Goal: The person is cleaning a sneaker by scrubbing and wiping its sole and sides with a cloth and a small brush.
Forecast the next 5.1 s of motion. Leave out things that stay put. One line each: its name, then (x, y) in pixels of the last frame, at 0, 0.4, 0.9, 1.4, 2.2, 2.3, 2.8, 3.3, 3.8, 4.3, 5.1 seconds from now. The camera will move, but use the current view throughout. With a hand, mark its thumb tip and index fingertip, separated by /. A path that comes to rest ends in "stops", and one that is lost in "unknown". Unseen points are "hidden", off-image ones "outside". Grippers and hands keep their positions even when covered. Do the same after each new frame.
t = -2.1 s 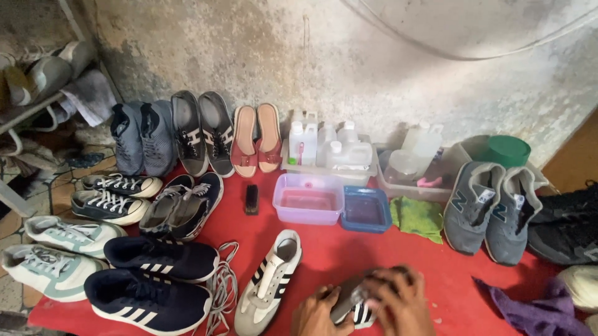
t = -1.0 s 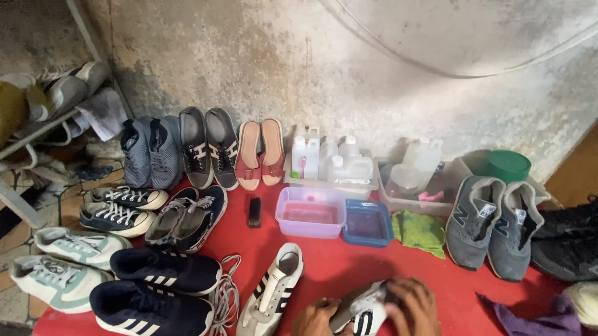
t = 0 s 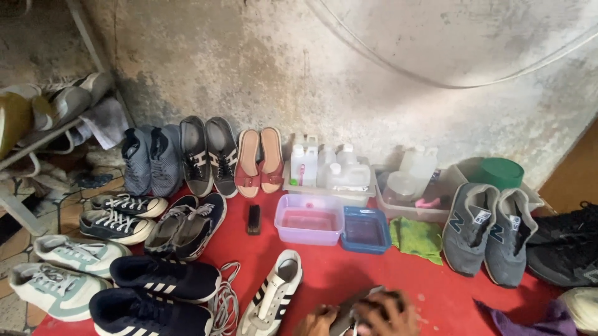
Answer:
dark scrubbing brush: (381, 304) (386, 300) (381, 298) (374, 308) (391, 300) (389, 298) (394, 297) (392, 295) (397, 290) (391, 296) (381, 301)
left hand: (354, 332)/(342, 308) (351, 335)/(341, 309) outside/(342, 306) outside/(343, 309) (339, 325)/(341, 309) outside/(341, 308) stops
right hand: (361, 314)/(357, 305) (365, 311)/(364, 292) (358, 315)/(356, 298) (354, 328)/(354, 311) (368, 310)/(369, 298) (371, 305)/(374, 293) (383, 303)/(380, 292) (385, 301)/(378, 292) (395, 288)/(386, 281) (376, 303)/(374, 293) (360, 315)/(362, 301)

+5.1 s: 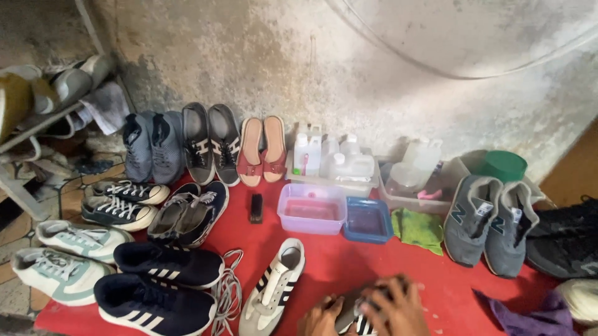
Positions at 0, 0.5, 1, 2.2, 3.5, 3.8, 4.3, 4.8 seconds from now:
white sneaker with black stripes: (357, 315) (352, 317) (355, 316) (359, 312) (360, 306) stops
dark scrubbing brush: (383, 293) (375, 304) (384, 298) (390, 290) (400, 291) (401, 289) (400, 293) (386, 296)
left hand: (354, 328)/(342, 295) (357, 331)/(344, 299) (352, 326)/(346, 300) (350, 325)/(342, 299) (343, 319)/(339, 297) (335, 310)/(339, 295) (342, 319)/(341, 299) (345, 317)/(347, 297)
right hand: (362, 307)/(364, 293) (353, 321)/(354, 305) (363, 309)/(364, 296) (371, 303)/(370, 288) (389, 298)/(390, 283) (393, 294)/(392, 280) (392, 298)/(390, 284) (372, 306)/(370, 291)

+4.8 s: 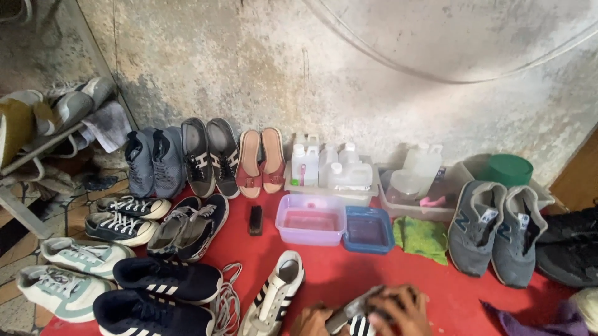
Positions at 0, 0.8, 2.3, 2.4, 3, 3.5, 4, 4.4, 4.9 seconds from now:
dark scrubbing brush: (387, 306) (368, 310) (384, 301) (372, 313) (379, 304) (383, 307) (389, 299) (379, 298) (365, 311)
left hand: (344, 329)/(346, 308) (351, 333)/(343, 315) (355, 334)/(343, 310) outside/(348, 312) (352, 333)/(342, 319) (350, 334)/(345, 316) (351, 335)/(343, 308) (353, 335)/(343, 310) outside/(344, 309)
right hand: (372, 317)/(370, 301) (352, 324)/(352, 308) (363, 313)/(368, 297) (354, 331)/(356, 312) (360, 317)/(363, 302) (363, 322)/(366, 303) (371, 309)/(372, 296) (359, 313)/(359, 298) (347, 321)/(349, 306)

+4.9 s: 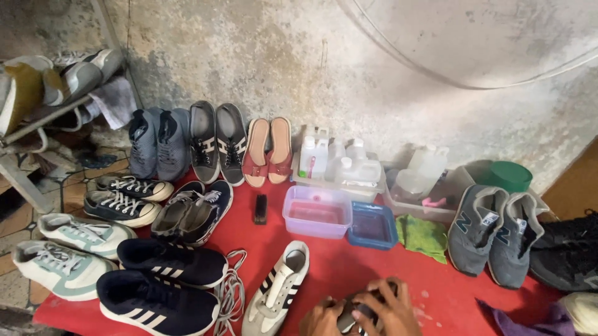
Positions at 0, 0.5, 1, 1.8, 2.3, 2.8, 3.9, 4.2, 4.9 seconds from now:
white sneaker with black stripes: (353, 317) (361, 317) (369, 312) (365, 314) (357, 318) (362, 312) (357, 313) (350, 316) (355, 314)
dark scrubbing brush: (372, 303) (391, 292) (403, 287) (397, 290) (380, 305) (395, 293) (387, 298) (370, 304) (377, 295)
left hand: (359, 331)/(346, 301) (356, 328)/(346, 300) (359, 328)/(347, 299) (351, 329)/(343, 299) (354, 330)/(349, 303) (355, 321)/(347, 302) (355, 322)/(347, 303) (357, 322)/(347, 304) (352, 319)/(348, 299)
right hand: (354, 312)/(356, 298) (370, 299)/(371, 287) (391, 288)/(387, 280) (388, 296)/(381, 286) (364, 312)/(365, 298) (387, 298)/(384, 285) (365, 304)/(369, 290) (353, 313)/(357, 298) (359, 304)/(361, 288)

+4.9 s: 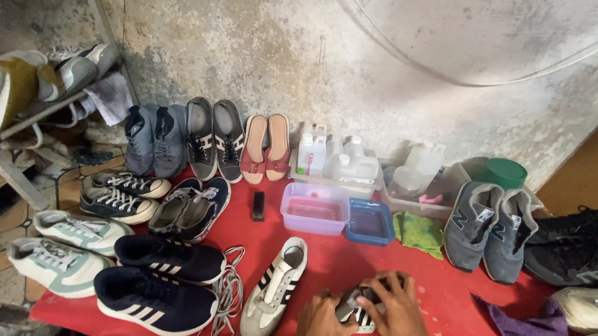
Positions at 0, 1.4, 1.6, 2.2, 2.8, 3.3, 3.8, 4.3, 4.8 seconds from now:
white sneaker with black stripes: (355, 310) (351, 314) (358, 308) (358, 311) (352, 311) (361, 308) (364, 303) stops
dark scrubbing brush: (377, 291) (369, 301) (382, 284) (386, 291) (366, 302) (390, 287) (400, 280) (409, 286) (396, 282)
left hand: (352, 316)/(348, 296) (357, 320)/(347, 302) (353, 317)/(345, 301) (356, 318)/(348, 304) (361, 320)/(342, 311) (356, 318)/(344, 308) (353, 314)/(345, 302) stops
right hand: (359, 301)/(362, 285) (352, 309)/(355, 295) (362, 294)/(367, 278) (363, 297)/(367, 286) (354, 309)/(354, 297) (375, 295)/(376, 283) (391, 284)/(390, 272) (400, 289)/(398, 279) (384, 286)/(385, 273)

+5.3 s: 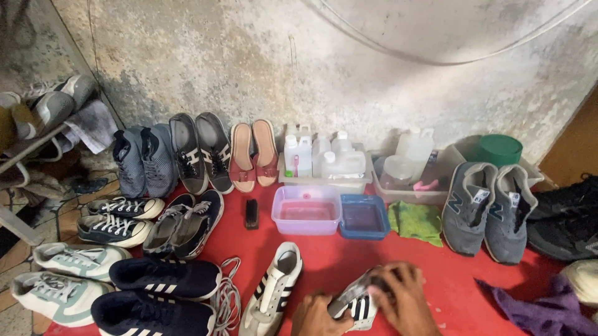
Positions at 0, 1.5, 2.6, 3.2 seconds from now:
dark scrubbing brush: (385, 280) (370, 286) (387, 275) (407, 270)
right hand: (371, 291)/(373, 274) (351, 293)/(353, 280) (373, 276)/(373, 270) (396, 271)/(397, 260)

